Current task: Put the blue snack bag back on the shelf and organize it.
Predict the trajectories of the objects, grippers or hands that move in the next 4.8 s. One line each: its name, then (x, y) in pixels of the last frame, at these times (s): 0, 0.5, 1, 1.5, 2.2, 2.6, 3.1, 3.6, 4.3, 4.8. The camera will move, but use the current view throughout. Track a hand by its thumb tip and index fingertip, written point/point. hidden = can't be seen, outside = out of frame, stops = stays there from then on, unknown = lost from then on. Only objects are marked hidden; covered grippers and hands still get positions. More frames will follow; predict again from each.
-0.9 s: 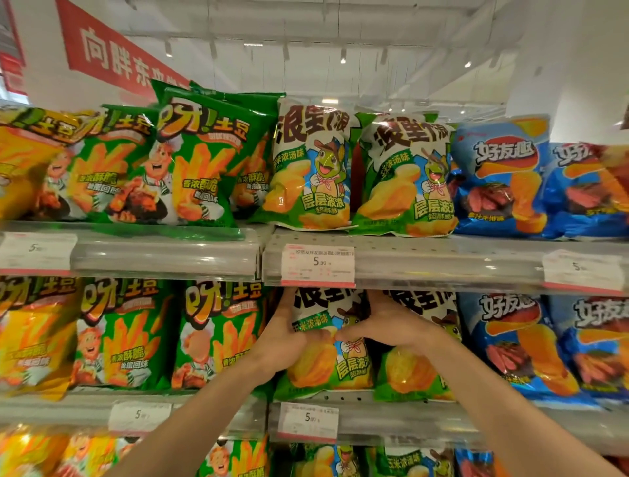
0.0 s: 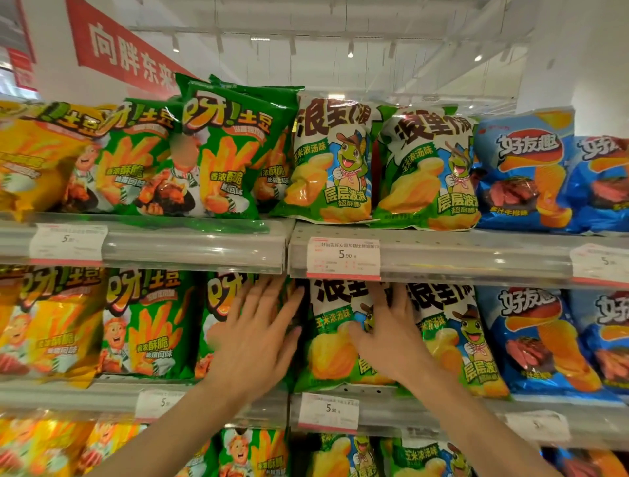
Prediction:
left hand: (297, 328)/(296, 291) (283, 325)/(281, 282) (334, 343)/(331, 308) (468, 338)/(419, 279) (468, 364)/(445, 278) (445, 345)/(431, 275) (379, 333)/(366, 294) (478, 348)/(461, 312) (556, 330)/(515, 287) (540, 343)/(518, 289)
right hand: (346, 320)/(368, 272) (303, 324)/(329, 293) (373, 320)/(395, 283) (460, 356)/(466, 285) (483, 368)/(498, 284) (467, 353)/(471, 277) (418, 329)/(432, 294) (516, 333)/(522, 303) (574, 346)/(574, 289) (574, 355)/(554, 287)

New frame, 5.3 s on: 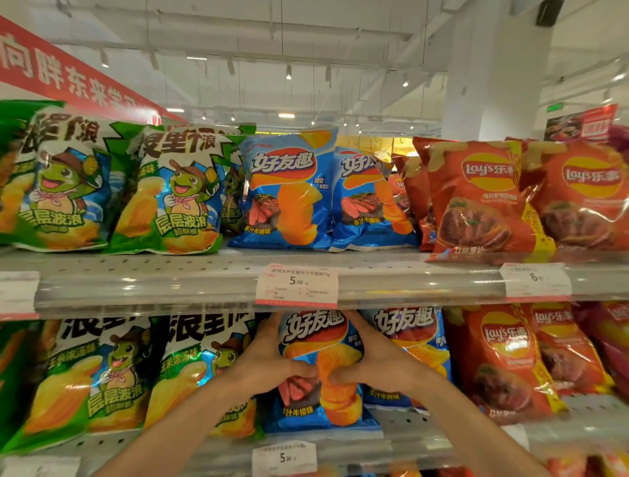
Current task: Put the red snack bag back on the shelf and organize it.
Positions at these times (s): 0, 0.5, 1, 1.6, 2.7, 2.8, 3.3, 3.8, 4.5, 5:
left hand: (318, 376)/(299, 310) (318, 371)/(297, 307) (315, 376)/(297, 291) (246, 363)/(237, 325) (429, 359)/(392, 299) (427, 360)/(385, 294) (414, 377)/(397, 300) (391, 369)/(383, 310) (334, 375)/(316, 333) (343, 357)/(330, 320)
right hand: (329, 380)/(336, 303) (338, 376)/(335, 306) (328, 378)/(333, 298) (277, 359)/(297, 321) (438, 370)/(435, 310) (439, 367)/(433, 307) (435, 370)/(424, 302) (419, 356)/(428, 298) (401, 358)/(422, 303) (373, 351)/(381, 311)

